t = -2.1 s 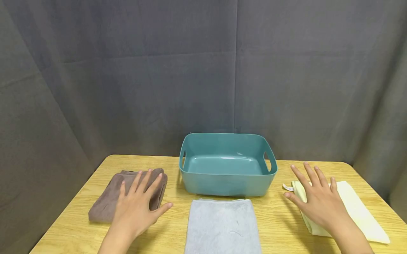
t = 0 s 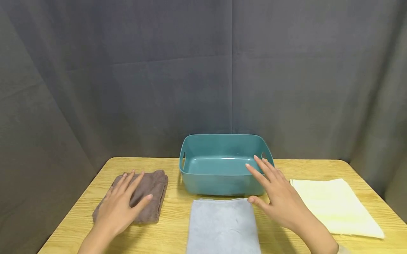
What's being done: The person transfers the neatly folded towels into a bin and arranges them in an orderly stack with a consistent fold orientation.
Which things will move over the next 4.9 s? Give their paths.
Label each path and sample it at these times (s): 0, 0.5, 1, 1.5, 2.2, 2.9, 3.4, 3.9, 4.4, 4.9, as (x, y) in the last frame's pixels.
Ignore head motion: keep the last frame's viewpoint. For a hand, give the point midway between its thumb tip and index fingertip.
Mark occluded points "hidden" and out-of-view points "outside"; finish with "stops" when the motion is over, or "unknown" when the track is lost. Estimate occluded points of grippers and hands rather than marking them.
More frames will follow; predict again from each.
left hand: (152, 180) (139, 179) (130, 177) (124, 174) (118, 177) (117, 180) (117, 180) (116, 181) (116, 184) (119, 190)
right hand: (246, 179) (225, 181) (203, 179) (189, 175) (170, 170) (163, 169) (165, 172) (166, 176) (165, 181) (163, 186)

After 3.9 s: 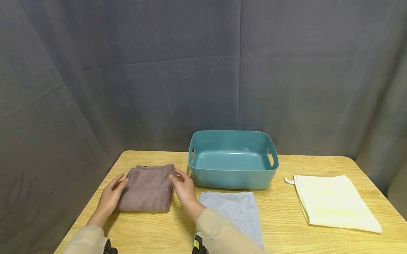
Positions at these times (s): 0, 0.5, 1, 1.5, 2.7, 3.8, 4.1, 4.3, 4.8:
brown folded towel: (146, 188) (148, 188) (148, 190) (148, 191) (150, 201) (176, 212) (189, 213) (195, 213) (204, 211)
left hand: (130, 173) (131, 176) (133, 181) (133, 181) (135, 187) (158, 197) (168, 198) (173, 198) (181, 196)
right hand: (175, 169) (175, 174) (173, 179) (173, 178) (176, 181) (207, 193) (220, 194) (226, 194) (234, 193)

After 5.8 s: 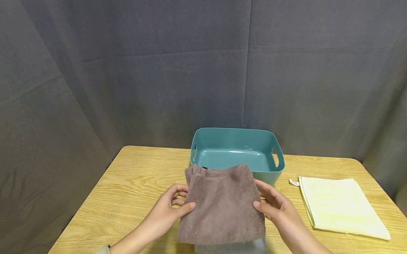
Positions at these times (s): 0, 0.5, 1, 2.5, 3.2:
brown folded towel: (222, 205) (226, 195) (229, 184) (232, 160) (232, 155)
left hand: (195, 191) (198, 184) (199, 174) (205, 151) (206, 146)
right hand: (252, 186) (256, 178) (259, 170) (260, 150) (259, 142)

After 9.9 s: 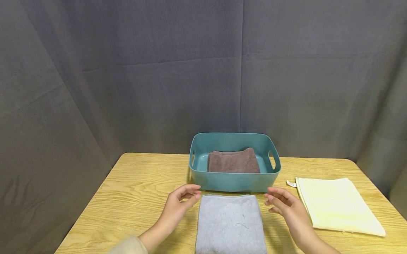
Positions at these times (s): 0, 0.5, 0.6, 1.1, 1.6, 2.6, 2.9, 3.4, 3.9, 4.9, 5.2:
left hand: (202, 188) (199, 197) (199, 199) (199, 206) (200, 207) (204, 209) (206, 210) (206, 211) (207, 210) (209, 208) (209, 207)
right hand: (264, 188) (263, 198) (263, 199) (261, 204) (259, 205) (257, 208) (255, 210) (254, 211) (254, 211) (260, 206) (261, 205)

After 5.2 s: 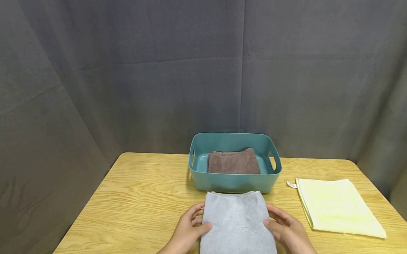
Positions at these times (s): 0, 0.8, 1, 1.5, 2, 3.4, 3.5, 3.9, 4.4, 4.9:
light blue folded towel: (237, 225) (240, 220) (241, 218) (241, 214) (242, 207) (240, 188) (240, 186) (241, 182) (240, 176) (239, 171)
left hand: (209, 208) (210, 201) (210, 200) (210, 195) (211, 188) (211, 173) (211, 172) (211, 167) (212, 163) (212, 158)
right hand: (261, 207) (265, 198) (265, 196) (265, 191) (267, 184) (265, 168) (265, 167) (264, 163) (263, 158) (262, 154)

